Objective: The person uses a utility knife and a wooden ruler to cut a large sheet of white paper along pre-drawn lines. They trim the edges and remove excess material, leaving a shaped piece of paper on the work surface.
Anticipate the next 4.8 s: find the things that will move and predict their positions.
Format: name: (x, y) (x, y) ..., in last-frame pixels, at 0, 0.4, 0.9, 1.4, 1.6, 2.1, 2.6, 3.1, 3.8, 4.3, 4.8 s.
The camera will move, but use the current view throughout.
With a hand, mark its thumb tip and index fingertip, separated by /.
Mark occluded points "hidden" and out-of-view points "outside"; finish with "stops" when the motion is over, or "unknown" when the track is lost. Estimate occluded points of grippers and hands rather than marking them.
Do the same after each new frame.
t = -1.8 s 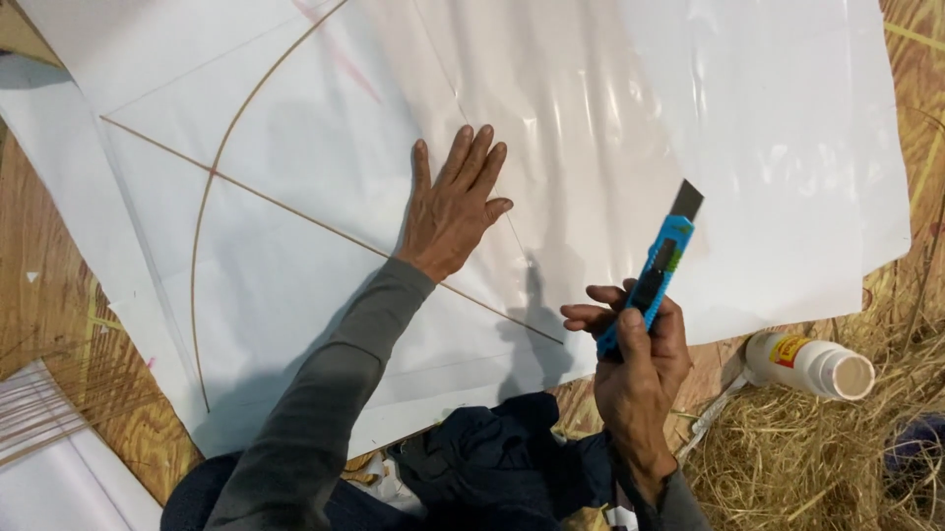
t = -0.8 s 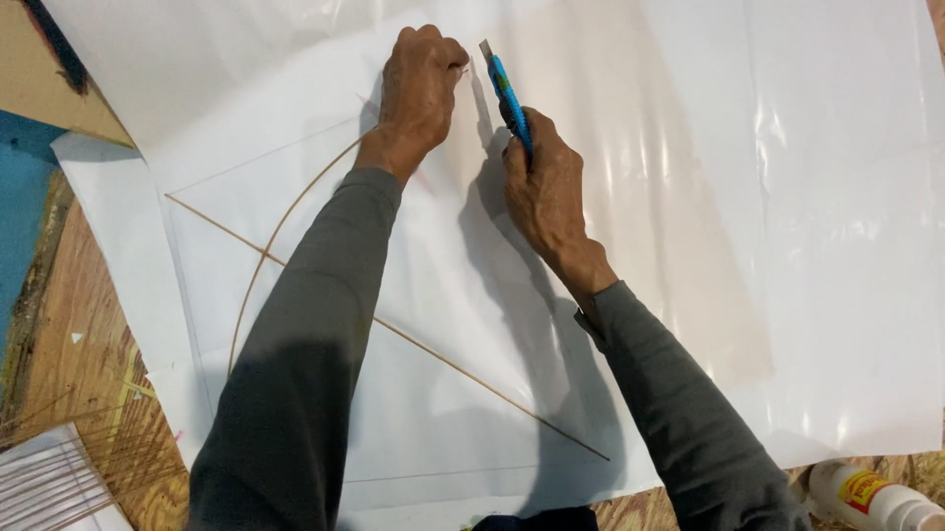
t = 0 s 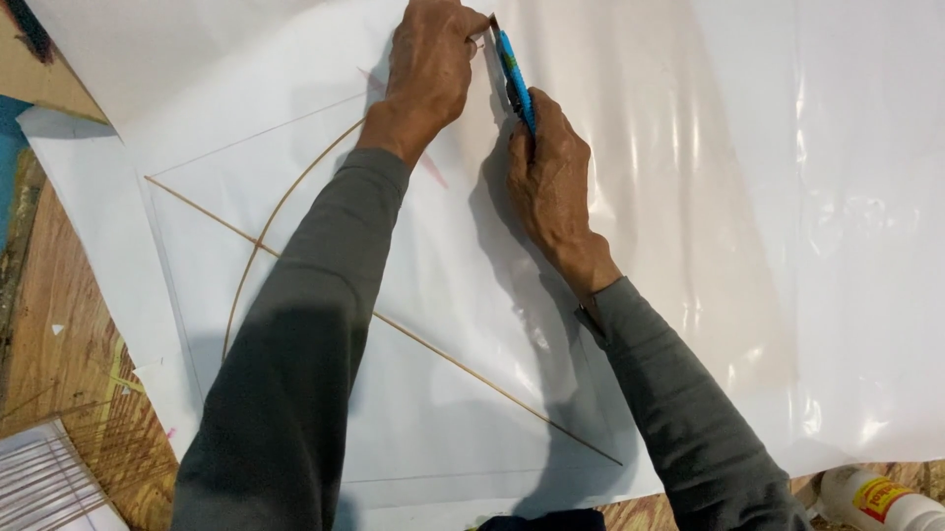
blue utility knife: (515, 80) (510, 78) (504, 74) (515, 95) (516, 105) (528, 133) (546, 179) (556, 218) (564, 250) (564, 249) (579, 294)
left hand: (478, 39)/(485, 16) (477, 39)/(482, 16) (476, 36)/(483, 26) (470, 37)/(478, 24) (473, 39)/(479, 18) (466, 37)/(477, 15) (467, 49)/(481, 11) (452, 52)/(478, 25) (477, 176)/(540, 143) (510, 201)/(542, 182) (491, 215)/(518, 221)
right hand: (530, 134)/(521, 104) (529, 135)/(517, 107) (530, 135)/(517, 127) (538, 155)/(526, 141) (539, 167)/(528, 157) (554, 195)/(541, 173) (564, 237)/(556, 212) (567, 270)/(567, 233) (576, 305)/(570, 270) (580, 303)/(575, 271) (595, 345)/(584, 338)

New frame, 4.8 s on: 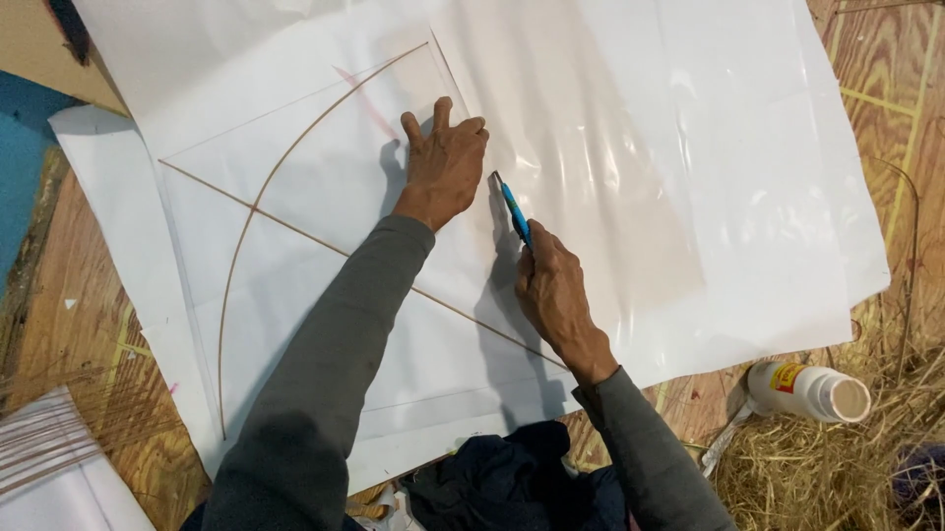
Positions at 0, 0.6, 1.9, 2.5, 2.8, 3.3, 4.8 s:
blue utility knife: (515, 214) (526, 241) (553, 301) (556, 311) (565, 326) (574, 345) (601, 405)
left hand: (446, 170)/(467, 172) (448, 170)/(470, 164) (444, 180)/(481, 154) (489, 256)/(524, 228) (487, 257)/(524, 229) (488, 252)/(522, 226) (465, 254)/(520, 219)
right hand: (533, 255)/(523, 249) (544, 282)/(533, 259) (566, 343)/(562, 312) (574, 352)/(568, 322) (580, 370)/(574, 338) (590, 392)/(584, 356) (624, 451)/(615, 413)

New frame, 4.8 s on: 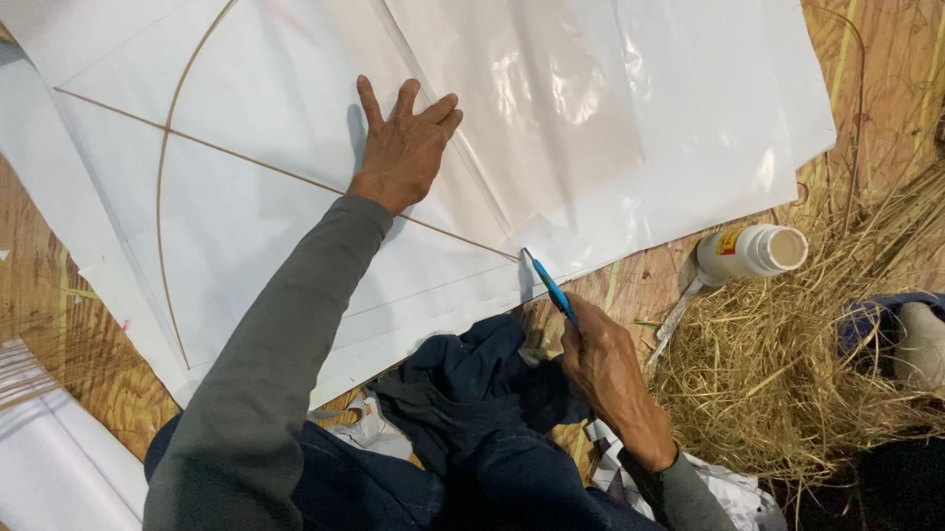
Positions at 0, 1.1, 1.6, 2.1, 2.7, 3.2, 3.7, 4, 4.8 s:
blue utility knife: (551, 288) (592, 356) (591, 353) (591, 353) (584, 347) (620, 339) (520, 99) outside outside
plain white paper offcut: hidden (622, 124) (624, 121) (615, 106) (609, 53) stops
left hand: (401, 155)/(453, 112) (400, 154)/(450, 114) (494, 228)/(484, 179) (492, 226)/(476, 177) (487, 221)/(478, 178) (469, 172)/(456, 132) (463, 137)/(438, 95) (470, 139)/(440, 90) (464, 145)/(451, 87)
right hand: (572, 324)/(561, 290) (613, 379)/(600, 367) (632, 252)/(639, 253) (648, 242)/(658, 254) (597, 360)/(622, 328) (633, 377)/(629, 344) (525, 136)/(534, 104) (429, 22)/outside outside

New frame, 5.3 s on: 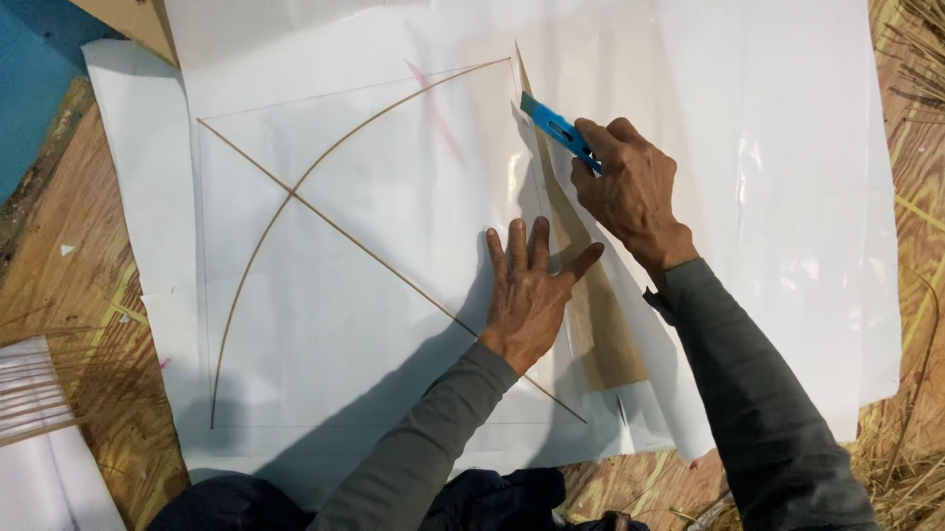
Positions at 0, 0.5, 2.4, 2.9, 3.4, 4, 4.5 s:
blue utility knife: (560, 131) (568, 130) (534, 10) outside outside (635, 231) (512, 389)
plain white paper offcut: (723, 214) (723, 214) (723, 214) (723, 214) (723, 214) (731, 222) (640, 349)
left hand: (566, 294)/(601, 241) (563, 295)/(603, 243) (561, 299)/(595, 247) (555, 302)/(593, 249) (559, 300)/(590, 249) (562, 286)/(575, 243) (482, 390)/(499, 369)
right hand: (578, 162)/(579, 125) (596, 169)/(592, 136) (560, 32)/(559, 26) unknown

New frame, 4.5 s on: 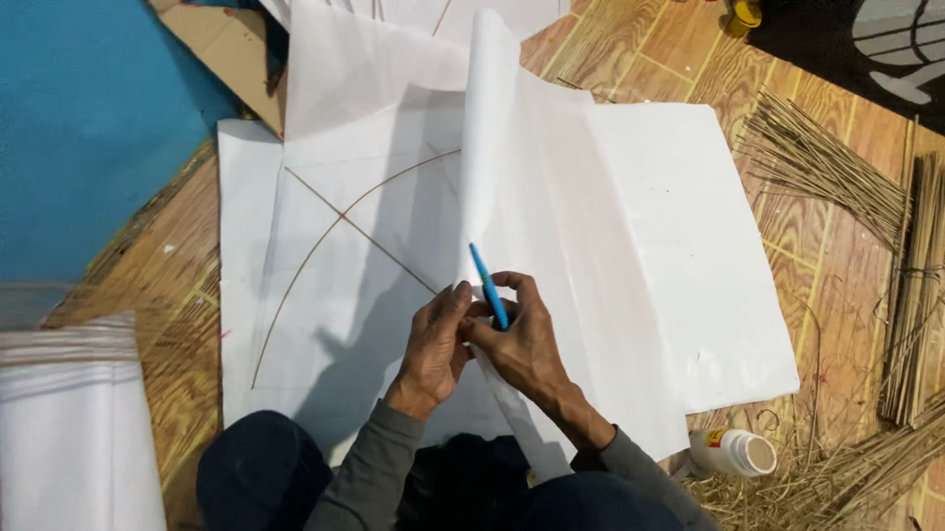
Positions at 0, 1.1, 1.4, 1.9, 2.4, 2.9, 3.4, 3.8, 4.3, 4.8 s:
blue utility knife: (490, 291) (718, 358) (639, 330) (602, 361) (580, 379) (589, 375) (628, 359) (675, 343) (823, 259) (675, 408)
white paper sheet with bamboo kite frame: (387, 255) (387, 255) (387, 255) (387, 255) (411, 273) (415, 275) (439, 274) (470, 275) (576, 245) (608, 230)
plain white paper offcut: (561, 258) outside hidden hidden hidden (190, 391) stops
left hand: (473, 283)/(483, 289) outside unknown
right hand: (461, 321)/(493, 282) (637, 365)/(638, 330) (607, 368)/(612, 357) unknown

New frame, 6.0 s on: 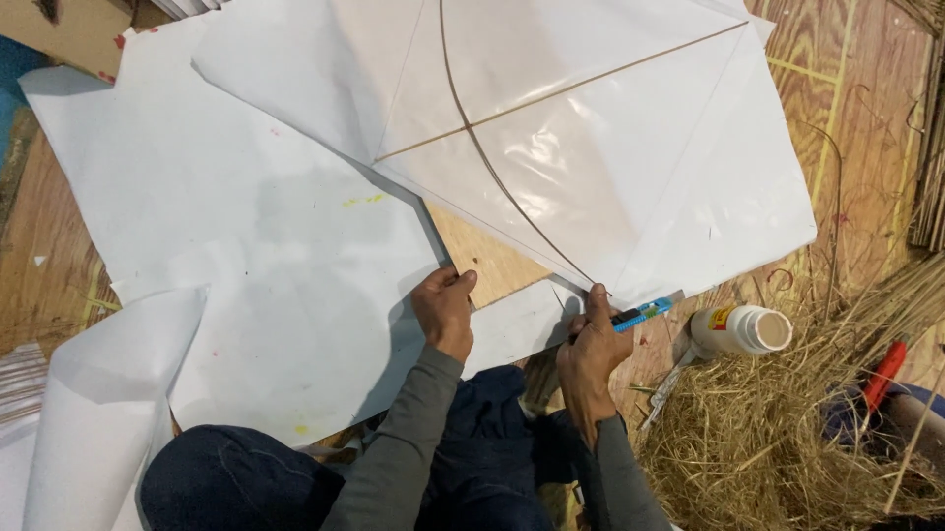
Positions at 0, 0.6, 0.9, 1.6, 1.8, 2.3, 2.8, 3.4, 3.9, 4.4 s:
blue utility knife: (644, 313) (678, 338) (682, 341) (748, 295) (761, 277) (692, 409) (614, 448) (629, 428) (569, 384) (506, 385)
dark wooden ruler: (583, 445) (583, 445) (583, 445) (583, 445) (583, 445) (583, 445) (588, 448) (608, 457) (448, 362) (397, 262)
white paper sheet with bamboo kite frame: (558, 94) (547, 132) (538, 140) (524, 152) (527, 159) (534, 182) (524, 172) stops
left hand: (478, 272)/(468, 270) (356, 304)/(363, 307) (311, 208)/(316, 220) (351, 296)/(339, 310) (379, 324)/(370, 334) (405, 342)/(398, 351) (421, 371)/(422, 368) (566, 454)/(569, 414) (458, 320)/(462, 320) (391, 199)/(393, 212)
right hand: (597, 287)/(604, 310) (617, 319)/(642, 342) (621, 326)/(644, 349) (686, 286)/(729, 296) (713, 275)/(738, 286) (656, 401)/(651, 395) (588, 463)/(606, 449) (610, 445)/(613, 420) (534, 415)/(543, 376) (488, 409)/(502, 376)

